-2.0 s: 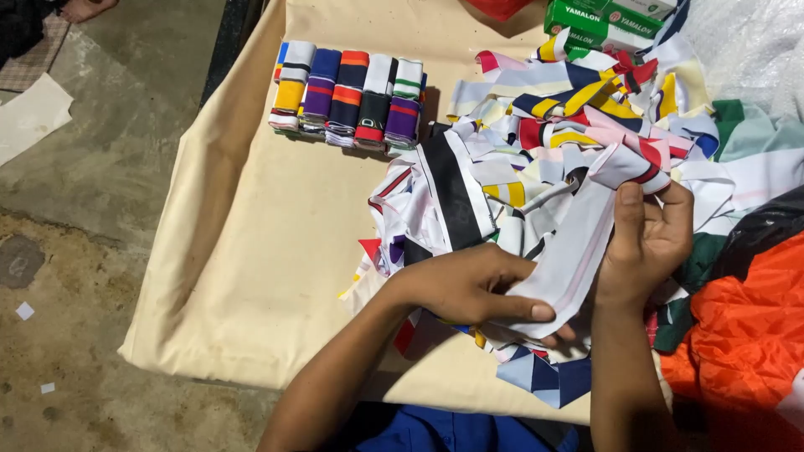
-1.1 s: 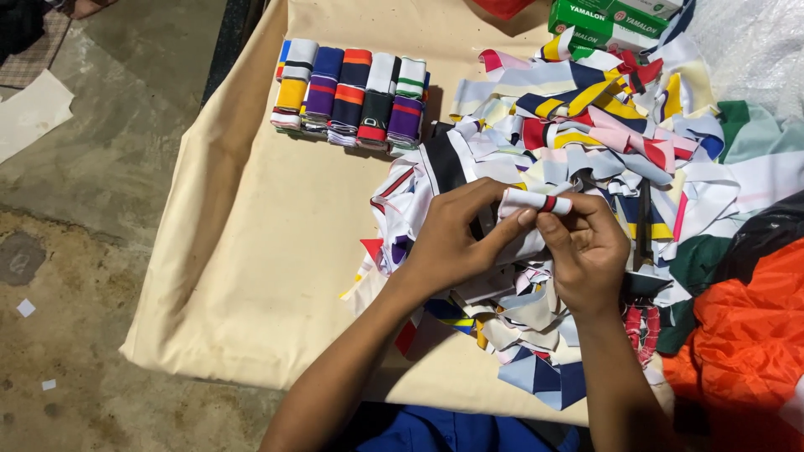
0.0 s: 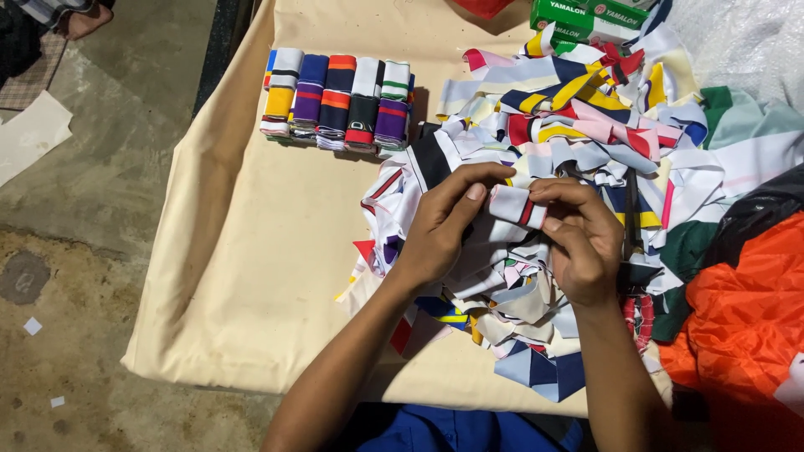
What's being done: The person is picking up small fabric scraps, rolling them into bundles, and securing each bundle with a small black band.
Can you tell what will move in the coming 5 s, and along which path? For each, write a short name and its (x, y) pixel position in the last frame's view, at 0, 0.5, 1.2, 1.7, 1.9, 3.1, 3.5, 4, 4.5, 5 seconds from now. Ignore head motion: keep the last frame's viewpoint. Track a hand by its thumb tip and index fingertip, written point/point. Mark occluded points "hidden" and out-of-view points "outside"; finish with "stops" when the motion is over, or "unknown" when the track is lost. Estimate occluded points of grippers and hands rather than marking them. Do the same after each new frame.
white fabric strip with red and black stripe: (518, 208) (522, 197) (518, 194) (522, 194) (525, 195) (522, 190) (518, 190) (518, 193) (523, 188) (516, 205)
left hand: (479, 181)/(509, 167) (511, 199)/(517, 184) (509, 196)/(513, 190) (515, 203)/(514, 184) (502, 204)/(509, 178) (512, 205)/(507, 179) (502, 189)/(502, 175) (504, 192)/(499, 163) (503, 197)/(499, 180) (492, 187)/(495, 163)
right hand: (549, 217)/(542, 196) (535, 206)/(540, 180) (536, 203)/(528, 192) (535, 206)/(536, 190) (537, 205)/(540, 189) (543, 201)/(549, 187) (532, 204)/(541, 187) (541, 205)/(543, 169) (530, 203)/(538, 185) (535, 204)/(531, 196)

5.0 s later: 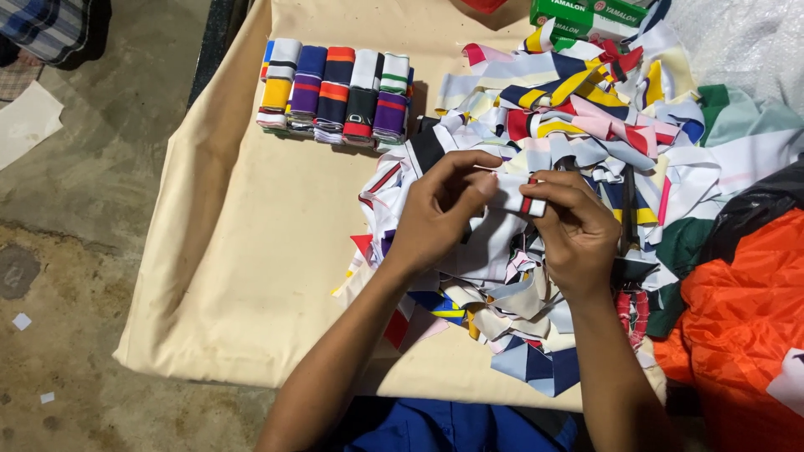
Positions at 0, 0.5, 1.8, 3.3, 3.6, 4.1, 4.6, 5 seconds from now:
white fabric strip with red and black stripe: (515, 200) (517, 190) (522, 191) (521, 191) (516, 191) (519, 183) (521, 187) (520, 192)
left hand: (492, 181)/(495, 156) (509, 194)/(505, 173) (516, 206)/(510, 166) (495, 196)/(502, 171) (496, 202)/(502, 152) (506, 191)/(503, 164) (507, 188)/(509, 170) (494, 194)/(501, 167)

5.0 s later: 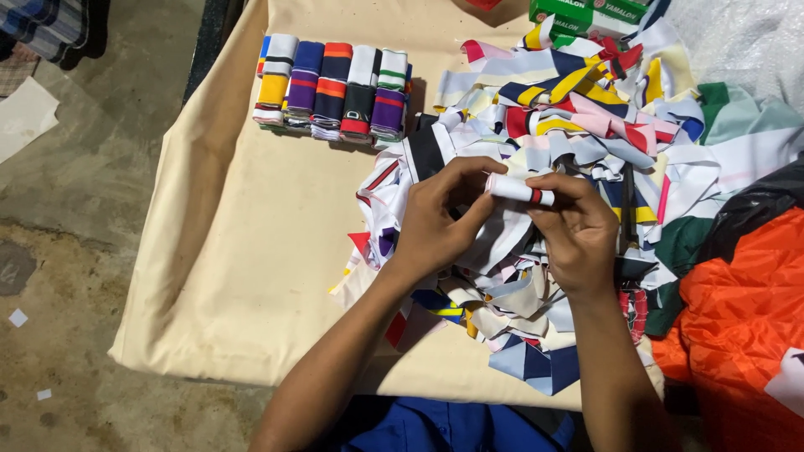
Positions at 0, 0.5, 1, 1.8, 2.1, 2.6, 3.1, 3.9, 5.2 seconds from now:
left hand: (493, 192)/(500, 166) (505, 192)/(501, 153) (512, 193)/(510, 177) (512, 197)/(512, 179) (510, 193)/(514, 175) (501, 196)/(515, 156) (513, 194)/(504, 154) (512, 194)/(513, 176) (503, 204)/(512, 170)

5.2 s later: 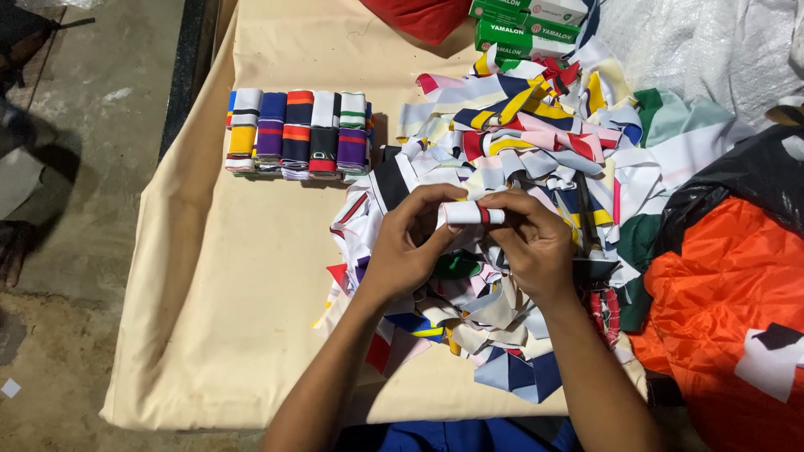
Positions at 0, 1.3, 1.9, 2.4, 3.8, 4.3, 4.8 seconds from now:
white fabric strip with red and black stripe: (471, 215) (466, 209) (475, 205) (474, 210) (525, 192) (478, 208) (471, 212)
left hand: (457, 224)/(460, 193) (464, 212)/(474, 204) (467, 215)/(471, 206) (463, 212)/(472, 215) (487, 266)/(477, 264) (458, 216)/(456, 173) (467, 215)/(464, 200)
right hand: (488, 217)/(486, 203) (482, 213)/(467, 190) (491, 207)/(482, 189) (486, 217)/(474, 182) (545, 195)/(555, 172) (512, 229)/(495, 200) (487, 214)/(478, 199)

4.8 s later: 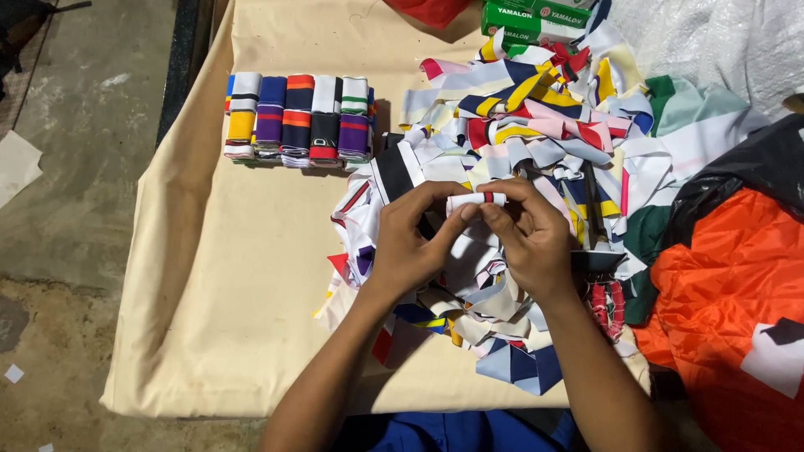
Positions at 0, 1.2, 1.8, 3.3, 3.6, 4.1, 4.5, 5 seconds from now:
left hand: (472, 205)/(470, 189) (464, 218)/(467, 178) (469, 208)/(467, 189) (466, 210)/(472, 185) (459, 210)/(461, 182) (467, 208)/(465, 188) (479, 223)/(463, 163) (464, 209)/(468, 183)
right hand: (492, 204)/(483, 189) (510, 218)/(498, 190) (488, 210)/(482, 186) (496, 210)/(492, 190) (493, 209)/(489, 191) (492, 207)/(490, 187) (479, 212)/(473, 193) (490, 212)/(489, 189)

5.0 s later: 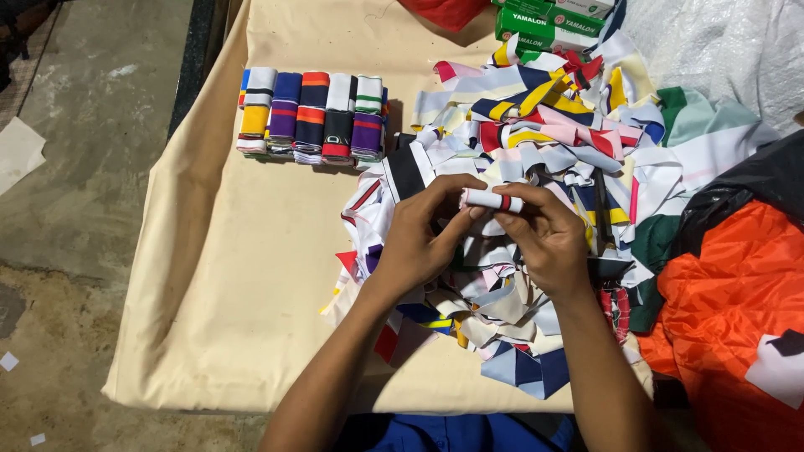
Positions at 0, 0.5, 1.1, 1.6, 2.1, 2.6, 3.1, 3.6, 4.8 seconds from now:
white fabric strip with red and black stripe: (491, 201) (481, 195) (480, 194) (384, 179) (227, 105) (222, 107) (221, 104) (221, 95) (207, 119)
black fabric strip with white edges: (406, 172) (406, 172) (406, 172) (406, 172) (406, 172) (406, 172) (406, 172) (406, 172) (425, 157)
left hand: (479, 209)/(485, 183) (477, 200)/(469, 160) (481, 202)/(477, 184) (407, 192)/(397, 169) (226, 148)/(209, 135) (251, 143)/(237, 116) (276, 144)/(244, 107) (278, 150)/(238, 105) (443, 235)/(437, 178)
right hand: (504, 213)/(503, 190) (505, 206)/(509, 171) (509, 202)/(523, 165) (417, 177)/(427, 165) (249, 87)/(253, 64) (256, 103)/(259, 92) (266, 102)/(251, 99) (276, 86)/(238, 69) (518, 184)/(505, 168)

